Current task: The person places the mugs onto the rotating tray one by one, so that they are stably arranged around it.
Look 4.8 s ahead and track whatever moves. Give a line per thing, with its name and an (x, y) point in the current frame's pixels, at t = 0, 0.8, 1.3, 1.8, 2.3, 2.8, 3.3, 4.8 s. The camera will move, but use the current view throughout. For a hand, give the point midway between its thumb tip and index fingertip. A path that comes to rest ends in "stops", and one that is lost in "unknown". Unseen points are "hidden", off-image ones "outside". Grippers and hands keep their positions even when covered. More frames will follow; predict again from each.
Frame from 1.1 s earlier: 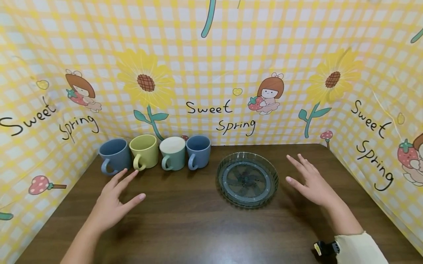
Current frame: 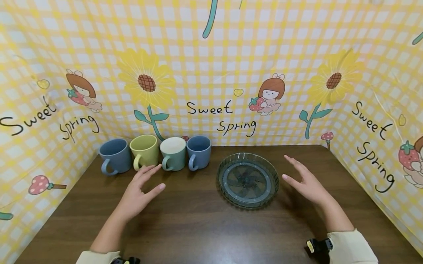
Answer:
left hand: (157, 175) (173, 172) (180, 170) (183, 166) (185, 163) stops
right hand: (275, 165) (273, 166) (272, 168) (270, 170) (269, 172) stops

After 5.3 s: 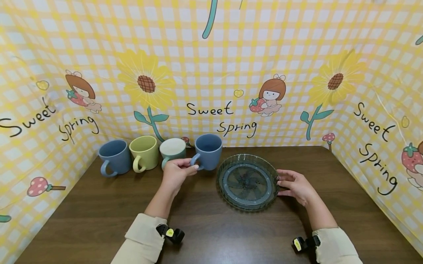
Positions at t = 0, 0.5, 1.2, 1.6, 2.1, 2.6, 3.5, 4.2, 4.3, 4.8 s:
small blue mug: (208, 152) (216, 150) (226, 150) (230, 151) (236, 153) (237, 156) (239, 158) (243, 157) stops
left hand: (190, 163) (196, 160) (204, 159) (208, 159) (212, 161) (214, 162) (214, 160) (208, 161) (207, 161) (202, 163)

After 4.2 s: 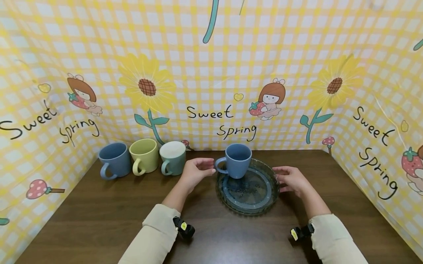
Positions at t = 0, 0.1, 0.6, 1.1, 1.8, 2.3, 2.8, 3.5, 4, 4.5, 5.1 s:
left hand: (208, 164) (207, 164) (202, 166) (195, 168) (181, 170) (169, 171) (160, 171) stops
right hand: (266, 173) (266, 173) (268, 176) (269, 180) (270, 184) (269, 186) (269, 189) (269, 179) (268, 176) (267, 178) (268, 180)

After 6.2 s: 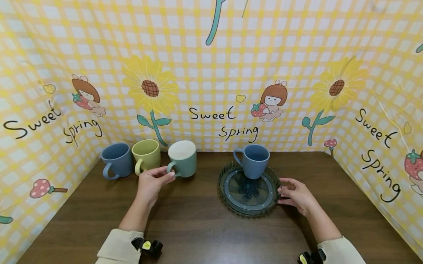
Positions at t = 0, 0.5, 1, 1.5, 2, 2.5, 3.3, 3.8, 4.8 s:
teal mug with white interior: (182, 159) (190, 157) (197, 156) (203, 155) (211, 155) (219, 157) (229, 162) (233, 166) (234, 165)
left hand: (167, 170) (173, 168) (180, 166) (184, 165) (191, 165) (199, 166) (209, 171) (214, 174) (213, 170)

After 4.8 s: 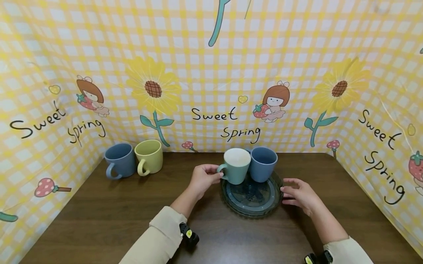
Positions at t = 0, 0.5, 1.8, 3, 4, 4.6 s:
teal mug with white interior: (236, 166) (237, 164) (247, 162) stops
left hand: (215, 170) (215, 168) (200, 170) (179, 171) (155, 172) (139, 170)

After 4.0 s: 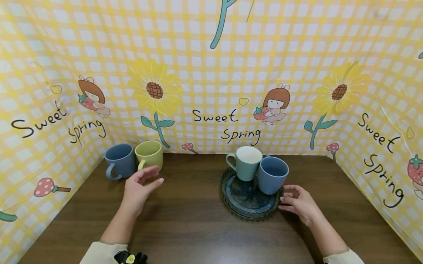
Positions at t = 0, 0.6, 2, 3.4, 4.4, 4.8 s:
lime green mug: (149, 156) (149, 156) (149, 157) (157, 160) (174, 161) (180, 160)
left hand: (155, 172) (139, 170) (140, 170) (142, 173) (156, 174) (161, 173)

